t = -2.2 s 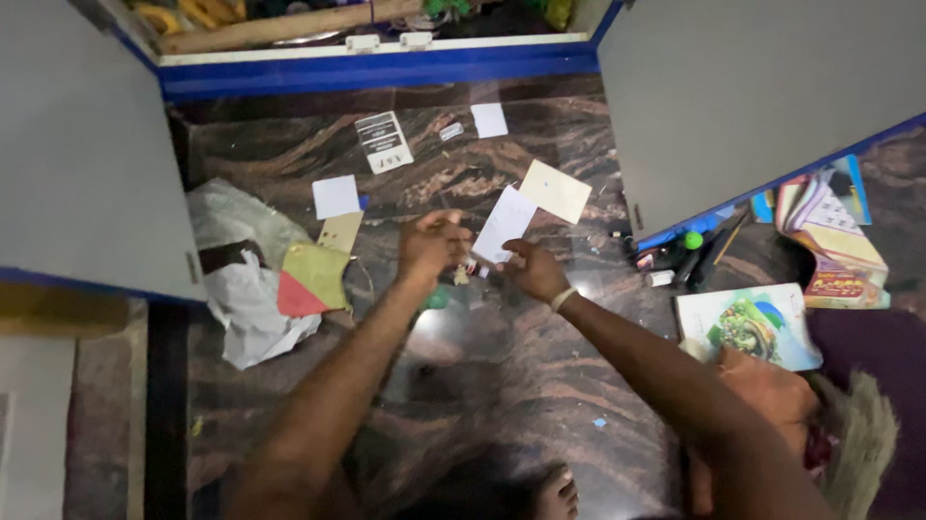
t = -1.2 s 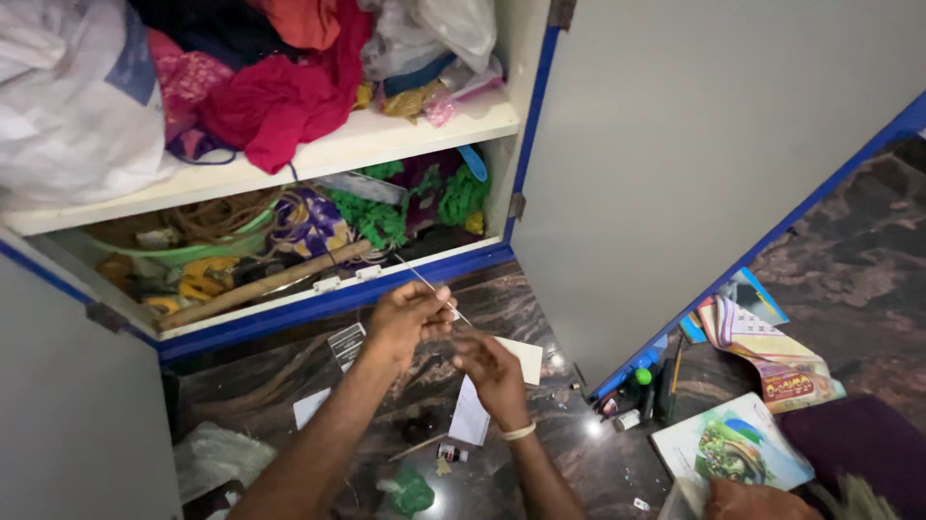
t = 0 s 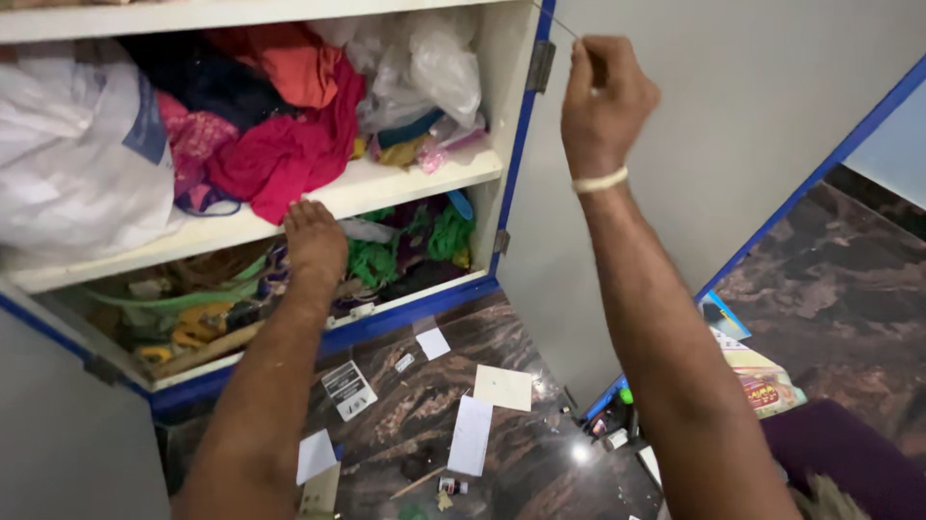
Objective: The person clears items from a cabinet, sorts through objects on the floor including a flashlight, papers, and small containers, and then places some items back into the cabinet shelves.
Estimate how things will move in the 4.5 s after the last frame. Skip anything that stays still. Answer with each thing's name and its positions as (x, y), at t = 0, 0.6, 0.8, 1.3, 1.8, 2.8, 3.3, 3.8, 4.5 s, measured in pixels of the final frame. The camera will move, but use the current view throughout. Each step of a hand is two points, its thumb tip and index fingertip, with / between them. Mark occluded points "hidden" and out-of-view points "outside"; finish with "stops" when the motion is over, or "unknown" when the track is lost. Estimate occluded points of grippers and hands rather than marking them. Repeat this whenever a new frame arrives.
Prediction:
thin metal needle: (561, 25) outside hidden hidden hidden (419, 252) (365, 215) hidden hidden
left hand: (331, 225)/(314, 199) (332, 229)/(318, 209) (333, 229)/(319, 206) (333, 229)/(319, 205) (328, 227)/(314, 202) (426, 260)/(432, 256) (370, 212)/(380, 210) (260, 252)/(227, 216) (244, 264)/(213, 221)
right hand: (579, 40)/(584, 46) (571, 3)/(575, 7) outside/(564, 2) (561, 7)/(556, 13) outside (422, 218)/(430, 198) (405, 260)/(402, 249) outside outside

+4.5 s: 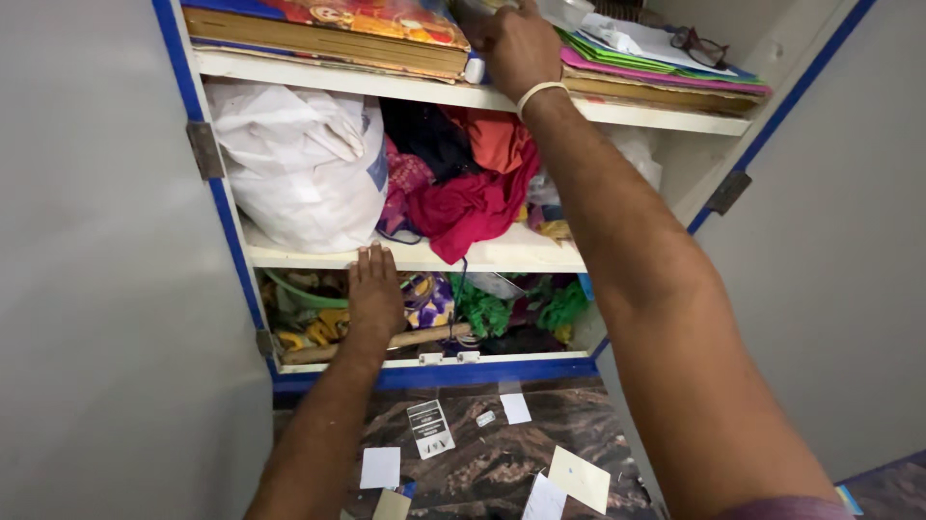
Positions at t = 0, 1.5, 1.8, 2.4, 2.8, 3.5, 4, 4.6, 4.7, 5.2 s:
long white folded paper: (544, 501) (545, 472) (575, 473) (585, 459) (585, 459) (585, 459) (585, 459) (585, 459) (585, 459) (578, 466)
thin wooden stick: outside outside outside outside outside (494, 469) (504, 461) outside outside outside
small dark bottle with white label: outside outside outside hidden hidden (544, 482) (531, 475) outside outside outside
left hand: (393, 290)/(381, 247) (464, 410)/(458, 377) outside/(455, 488) outside outside (493, 492)/(493, 483) (498, 481)/(498, 470) outside outside outside
right hand: (492, 37)/(484, 34) outside/(519, 513) outside/(531, 503) outside/(530, 512) outside (550, 474)/(544, 459) (536, 463)/(530, 450) outside outside (556, 506)/(565, 495)

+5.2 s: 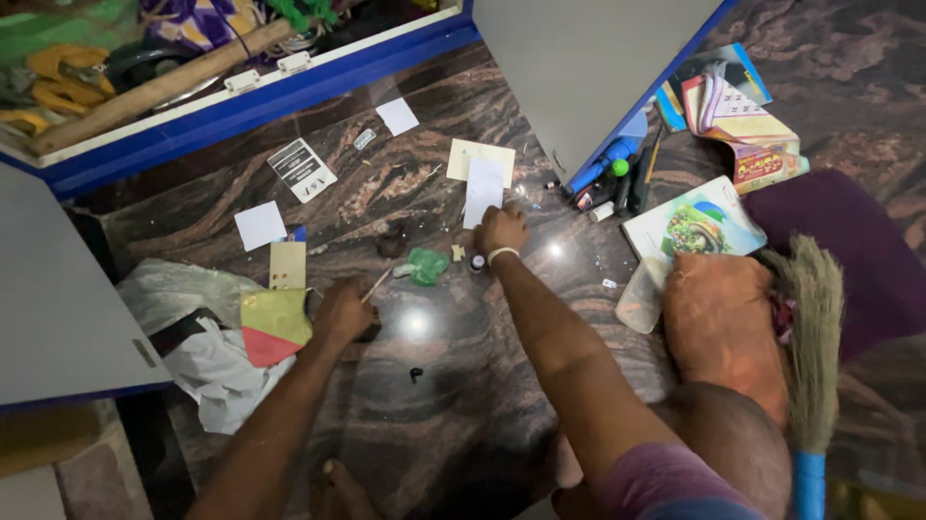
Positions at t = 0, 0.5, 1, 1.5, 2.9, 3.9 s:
long white folded paper: (483, 192) (487, 169) (384, 230) (313, 276) (320, 309) (320, 309)
photo card with cream back: (480, 162) (480, 162) (480, 162) (480, 162) (379, 230) (357, 234)
left hand: (368, 300)/(368, 281) (372, 297)/(372, 288) (384, 245)/(384, 244) (334, 277)/(304, 299) (369, 241)/(367, 239) (350, 267)/(324, 246)
right hand: (479, 229)/(487, 217) (509, 199)/(503, 203) (417, 257)/(416, 254) (472, 213)/(472, 190) (407, 231)/(397, 216) (391, 244)/(389, 230)

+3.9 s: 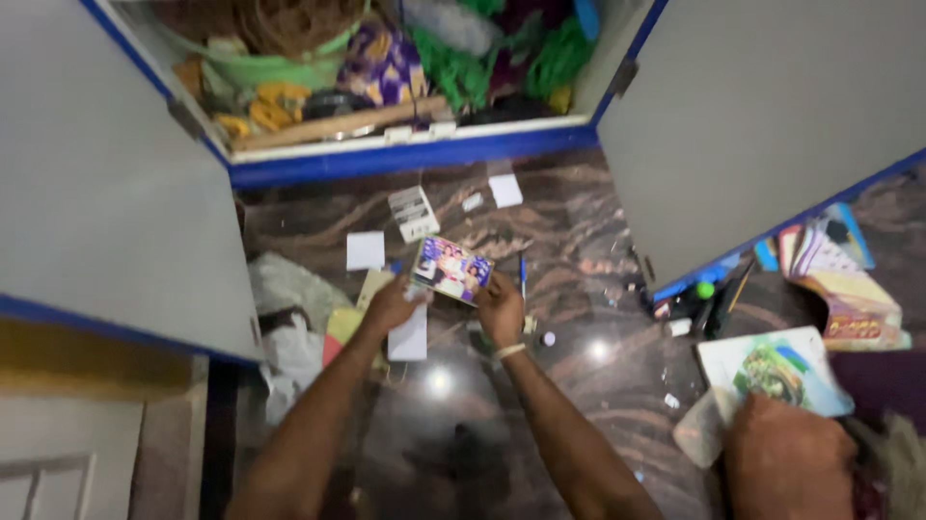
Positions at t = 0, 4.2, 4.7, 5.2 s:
right hand: (475, 288)/(476, 276) outside (465, 193)/(452, 181) (533, 256)/(525, 246)

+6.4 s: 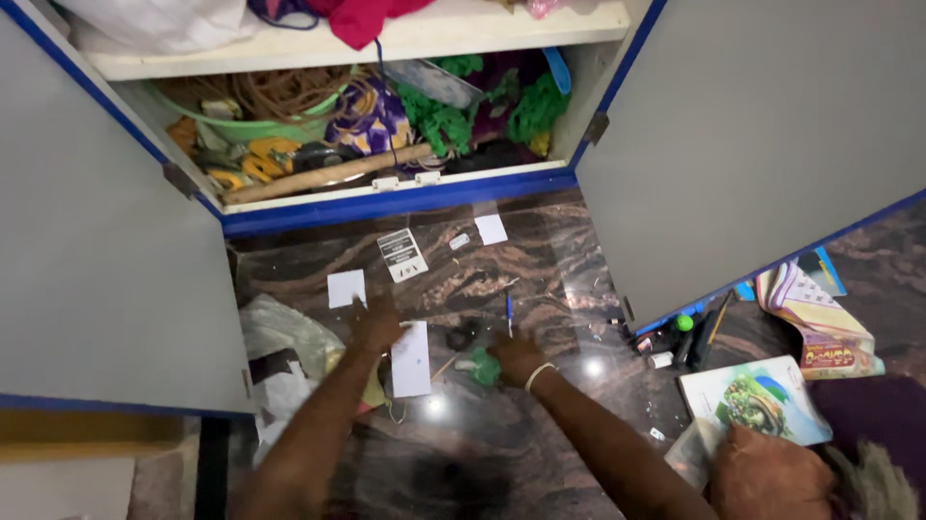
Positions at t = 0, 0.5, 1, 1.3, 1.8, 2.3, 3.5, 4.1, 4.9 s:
long white folded paper: (411, 360) (426, 338) (461, 337) (468, 329) (472, 331) (468, 340) (460, 333) stops
white notebook with green picture cover: (754, 404) (754, 404) (754, 404) (754, 404) (764, 377) (738, 344) (531, 341) (520, 387) (541, 396)
left hand: (414, 327)/(388, 281) (426, 379)/(422, 339) (456, 391)/(460, 349) (455, 401)/(463, 346) (460, 406)/(470, 347) (476, 400)/(471, 364) (483, 351)/(484, 333) (495, 385)/(498, 364) (504, 400)/(499, 386)
right hand: (502, 370)/(491, 352) (531, 368)/(529, 350) (577, 349)/(576, 336) (672, 363)/(687, 355) (688, 370)/(697, 350) (677, 384)/(687, 387) (576, 417)/(574, 402) (801, 392)/(804, 383) (570, 426)/(557, 378)

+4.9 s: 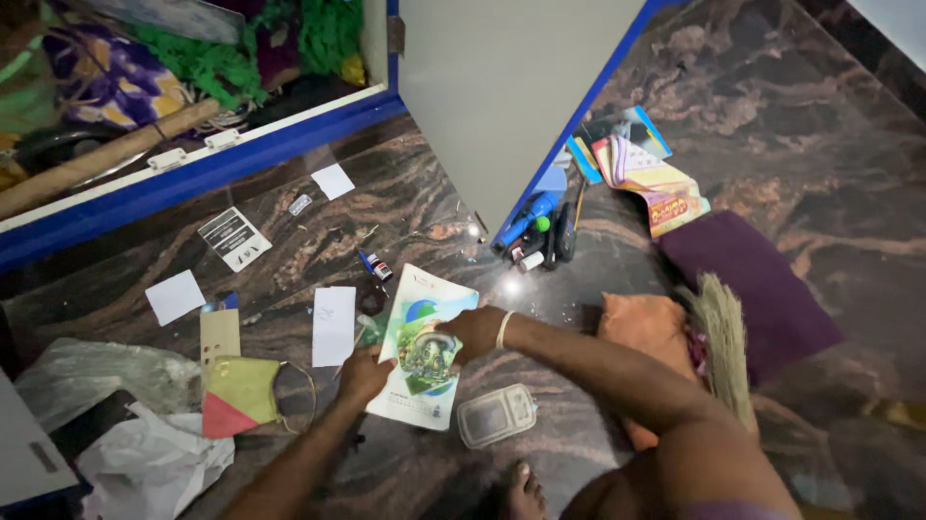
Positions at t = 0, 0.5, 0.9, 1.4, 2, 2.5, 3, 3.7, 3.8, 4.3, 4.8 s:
small green plastic pouch: (370, 334) (370, 334) (370, 334) (370, 334) (370, 334) (370, 334) (370, 334) (370, 334) (370, 334) (370, 334) (387, 284)
white notebook with green picture cover: (427, 348) (417, 349) (463, 335) (577, 240) stops
clear plastic case: (496, 416) (496, 416) (496, 416) (496, 416) (496, 416) (496, 416) (496, 416) (476, 414) (471, 411) (465, 303) (465, 303)
yellow and red fabric pouch: (240, 396) (240, 396) (240, 396) (240, 396) (240, 396) (240, 396) (240, 396) (195, 391) (186, 398) (310, 329) (299, 334)
orange cloth bundle: (645, 347) (645, 347) (645, 347) (645, 347) (637, 357) (669, 359) (650, 340) stops
grass broom with blue handle: (723, 347) (723, 347) (723, 347) (723, 347) (723, 347) (764, 356) (776, 389) hidden hidden hidden hidden
orange pen: (559, 343) (559, 343) (559, 343) (559, 343) (559, 343) (559, 343) (542, 303) hidden hidden hidden hidden
left hand: (395, 363)/(387, 351) (381, 342)/(381, 334) (380, 342)/(382, 333) (386, 364)/(389, 355) (367, 356)/(366, 335) (362, 359)/(361, 338) (362, 366)/(360, 344) (274, 365)/(266, 337) (256, 367)/(236, 336) (298, 366)/(283, 329) (173, 393)/(139, 391)
right hand: (458, 368)/(437, 325) (466, 319)/(465, 287) (494, 294)/(497, 270) (634, 215)/(638, 201) (577, 312)/(588, 303) (641, 301)/(649, 296) (543, 312)/(546, 315) (458, 421)/(428, 390) (459, 413)/(430, 391) (426, 346)/(398, 336) (394, 333)/(373, 316)

